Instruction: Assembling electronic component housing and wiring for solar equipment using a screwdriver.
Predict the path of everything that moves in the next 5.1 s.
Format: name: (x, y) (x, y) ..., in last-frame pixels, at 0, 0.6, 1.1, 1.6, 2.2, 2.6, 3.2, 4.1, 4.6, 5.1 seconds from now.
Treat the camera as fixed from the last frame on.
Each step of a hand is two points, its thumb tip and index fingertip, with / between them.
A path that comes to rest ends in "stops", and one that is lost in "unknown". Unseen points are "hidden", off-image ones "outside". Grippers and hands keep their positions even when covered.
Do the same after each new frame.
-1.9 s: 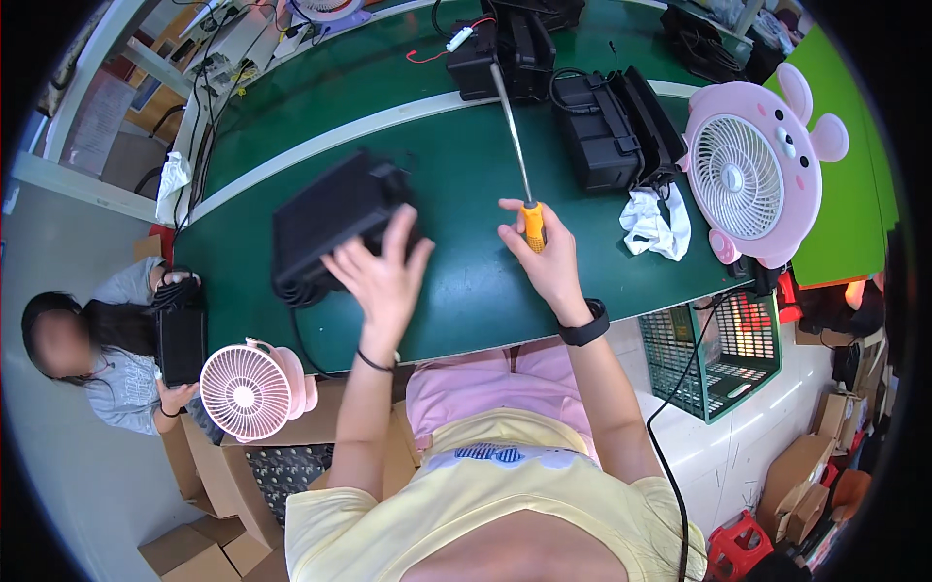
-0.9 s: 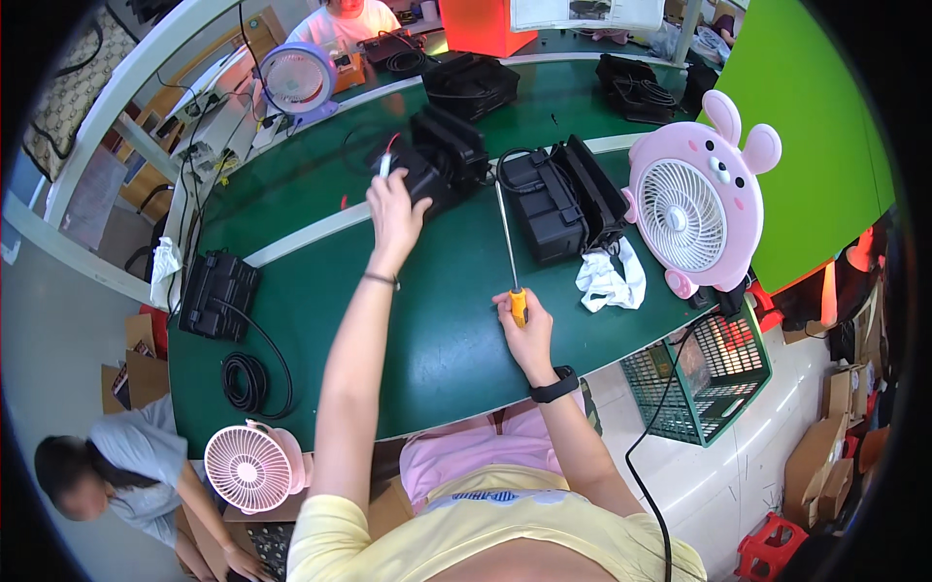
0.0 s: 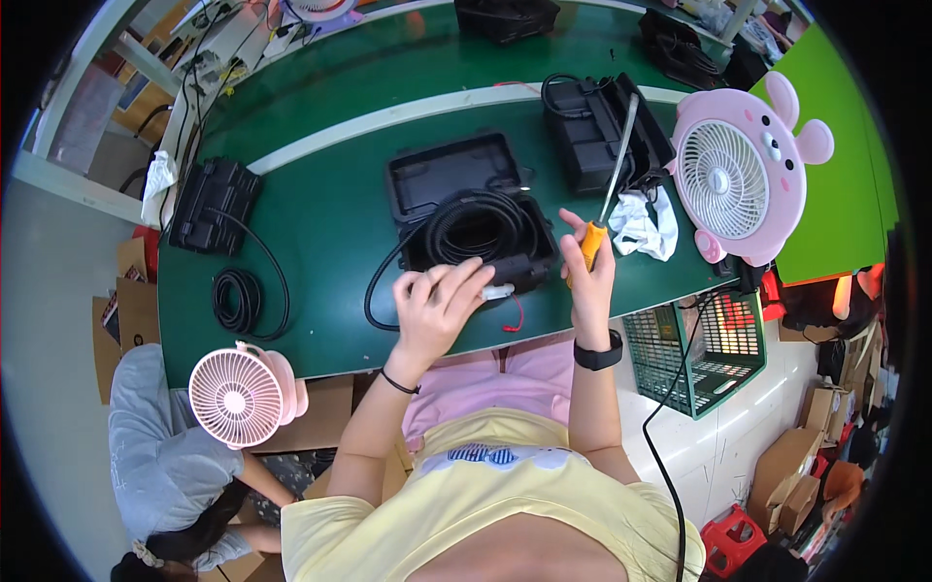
orange-handled screwdriver: (603, 215) (592, 235) (595, 240) (600, 246) (593, 247) (592, 238) (589, 238) (573, 130) (600, 178) (587, 167)
black solar panel housing: (469, 218) (473, 233) (479, 231) (482, 230) (476, 233) (477, 227) (477, 227) (475, 245) (458, 223) (458, 221)
black cable coil: (478, 230) (511, 255) (302, 241) stops
left hand: (479, 293)/(485, 266) (490, 268)/(496, 213) (429, 270)/(414, 263) (587, 392)/(557, 397) (460, 344)/(486, 327) (459, 329)/(463, 325) (428, 274)/(426, 260) (493, 321)/(528, 289) (493, 298)/(498, 280) (441, 274)/(428, 239)
right hand: (559, 238)/(570, 234) (550, 266)/(567, 261) (551, 269)/(569, 267) (554, 269)/(571, 267) (549, 273)/(568, 272) (549, 261)/(565, 261) (548, 262)/(564, 266) (538, 160)/(554, 163) (538, 199)/(560, 208) (531, 185)/(551, 195)

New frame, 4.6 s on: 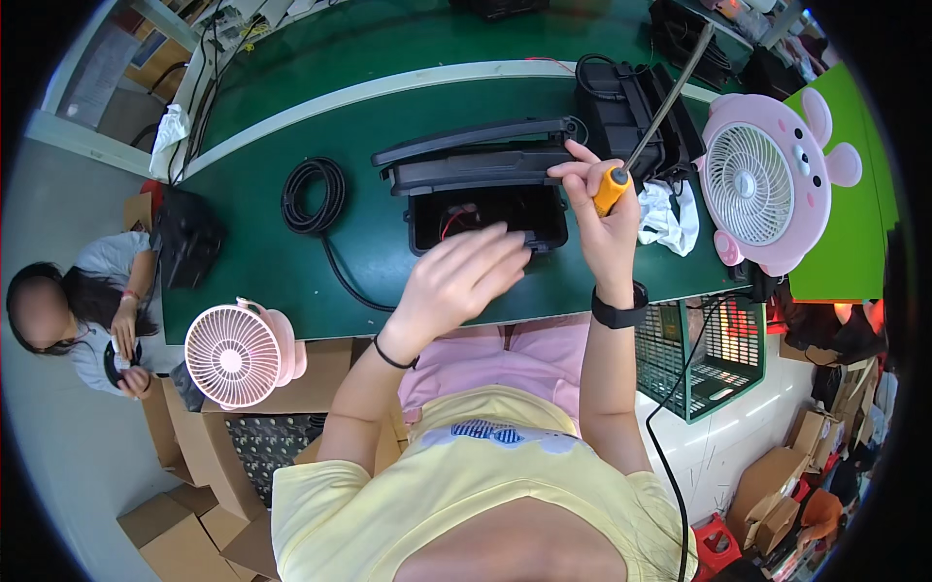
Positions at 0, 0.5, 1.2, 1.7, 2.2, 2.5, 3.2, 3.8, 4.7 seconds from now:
orange-handled screwdriver: (631, 160) (618, 147) (599, 159) (625, 200) (586, 195) (590, 184) (554, 140) (531, 226) (514, 243)
black solar panel housing: (481, 189) (481, 187) (478, 182) (474, 183) (462, 198) (465, 199) (456, 170) (439, 158) (440, 159)
left hand: (508, 271)/(516, 253) (455, 242)/(445, 204) (448, 225)/(411, 189) (452, 223)/(419, 191) (443, 240)/(405, 205) (428, 227)/(405, 206) (405, 172)/(367, 124) (399, 178)/(348, 149) (400, 183)/(362, 159)
right hand: (564, 173)/(586, 186) (559, 158)/(578, 171) (547, 172)/(566, 186) (567, 195)/(579, 208) (525, 215)/(544, 219) (527, 201)/(547, 203) (510, 161)/(538, 166) (532, 251)/(550, 225) (541, 285)/(528, 263)

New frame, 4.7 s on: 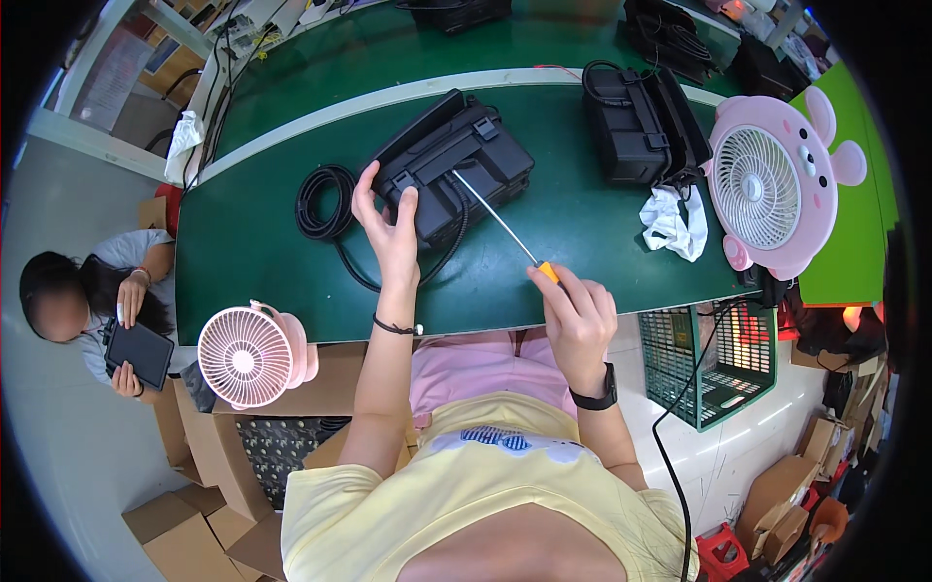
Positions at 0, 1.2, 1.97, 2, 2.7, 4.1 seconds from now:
orange-handled screwdriver: (524, 249) (500, 257) (571, 239) (573, 239) (579, 169) (559, 201)
black solar panel housing: (451, 166) (444, 167) (455, 161) (455, 161) (454, 214) (261, 192)
left hand: (413, 190)/(376, 165) (410, 194)/(378, 183) (442, 170)/(423, 124) (449, 163)/(431, 112) (469, 247)/(495, 212) (409, 56)/(395, 21)
right hand: (551, 291)/(537, 269) (528, 301)/(519, 272) (575, 288)/(581, 252) (579, 283)/(584, 248) (546, 195)/(567, 174) (556, 230)/(570, 212)

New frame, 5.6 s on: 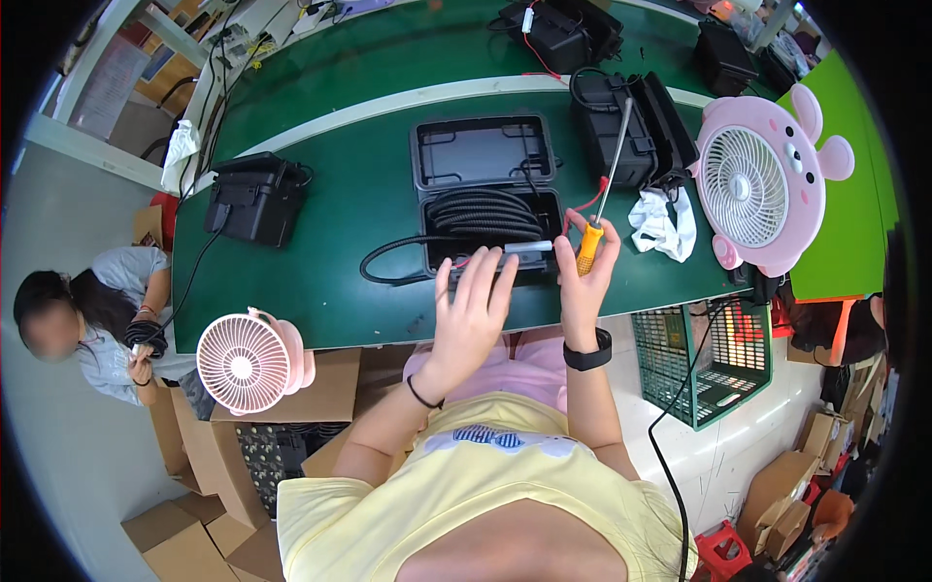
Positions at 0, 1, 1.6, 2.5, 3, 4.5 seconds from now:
orange-handled screwdriver: (600, 215) (596, 226) (593, 225) (595, 147) (571, 123) (598, 205)
black cable coil: (485, 218) (338, 196) stops
left hand: (499, 295)/(510, 257) (410, 278)/(402, 239) (478, 280)/(472, 253) (461, 281)/(459, 246) (467, 287)/(466, 257) (452, 234)/(423, 216)
right hand: (565, 238)/(593, 218) (561, 252)/(587, 231) (560, 253)/(585, 231) (576, 177)/(592, 149) (553, 161)/(566, 129) (559, 224)/(580, 214)

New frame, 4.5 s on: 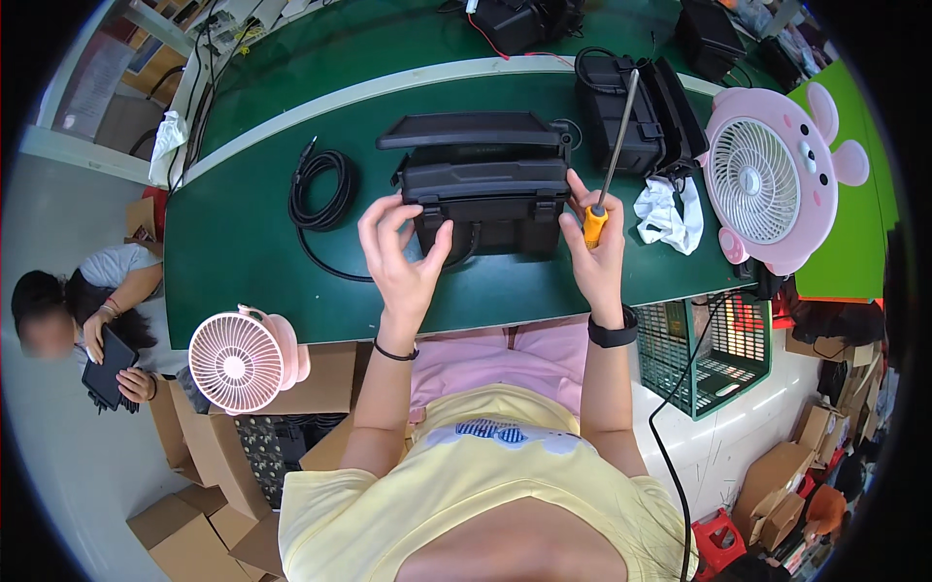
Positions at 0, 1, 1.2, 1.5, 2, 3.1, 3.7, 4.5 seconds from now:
orange-handled screwdriver: (603, 194) (620, 117) (620, 122) (623, 134) (610, 150) (619, 185) (581, 186) (592, 144)
black solar panel housing: (482, 186) (470, 176) (470, 176) (471, 178) (467, 182) (466, 173) stops
left hand: (447, 224)/(416, 205) (444, 272)/(412, 272) (444, 271)/(412, 272) (440, 265)/(409, 265) (438, 236)/(406, 223) (445, 210)/(410, 188) (447, 213)/(410, 198) (442, 206)/(409, 195)
right hand: (561, 212)/(583, 202) (561, 125)/(591, 117) (562, 132)/(592, 122) (564, 145)/(590, 138) (557, 161)/(578, 159) (562, 193)/(582, 196) (524, 206)/(556, 204) (524, 166)/(556, 165)

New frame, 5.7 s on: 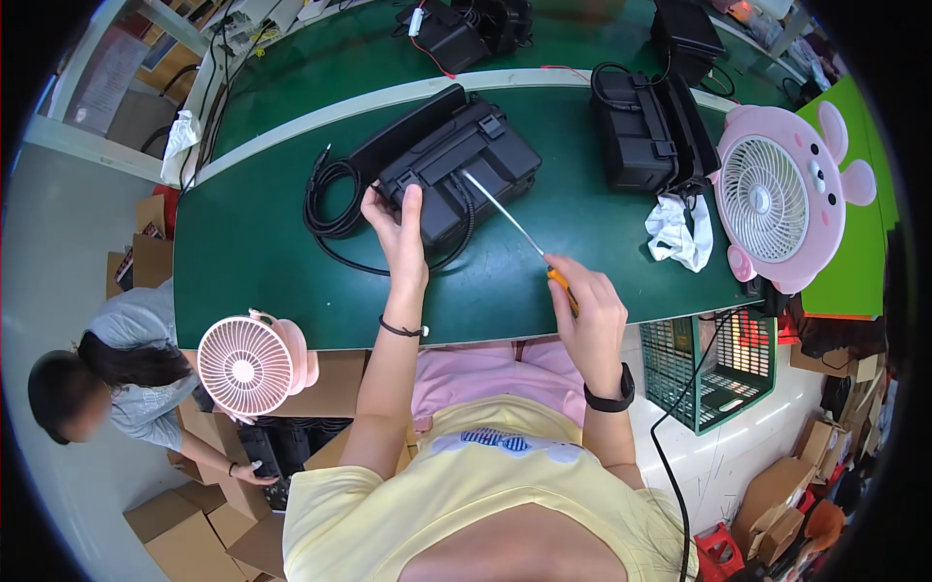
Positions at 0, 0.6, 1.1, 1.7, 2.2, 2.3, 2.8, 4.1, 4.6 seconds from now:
orange-handled screwdriver: (536, 250) (525, 248) (514, 260) (506, 264) (620, 253) (624, 230) (601, 210) (610, 217) (613, 216)
black solar panel housing: (453, 163) (451, 163) (450, 166) (450, 166) (444, 213) (450, 231) (470, 266) (264, 188) (264, 188)
black solar panel housing: (467, 31) (467, 31) (467, 31) (467, 31) (467, 31) (467, 31) (467, 31) (423, 27) (453, 59)
left hand: (412, 185)/(378, 178) (418, 195)/(379, 174) (418, 198)/(378, 175) (418, 199)/(375, 174) (401, 259)/(365, 204) (400, 279)/(367, 214) (426, 308)/(391, 227) (399, 73)/(371, 45) (459, 74)/(445, 54)
right hand: (559, 280)/(557, 255) (542, 286)/(534, 264) (536, 299)/(527, 275) (533, 317)/(516, 277) (587, 285)/(601, 265) (585, 249)/(594, 249) (546, 220)/(568, 229) (575, 225)/(584, 239) (577, 221)/(586, 235)

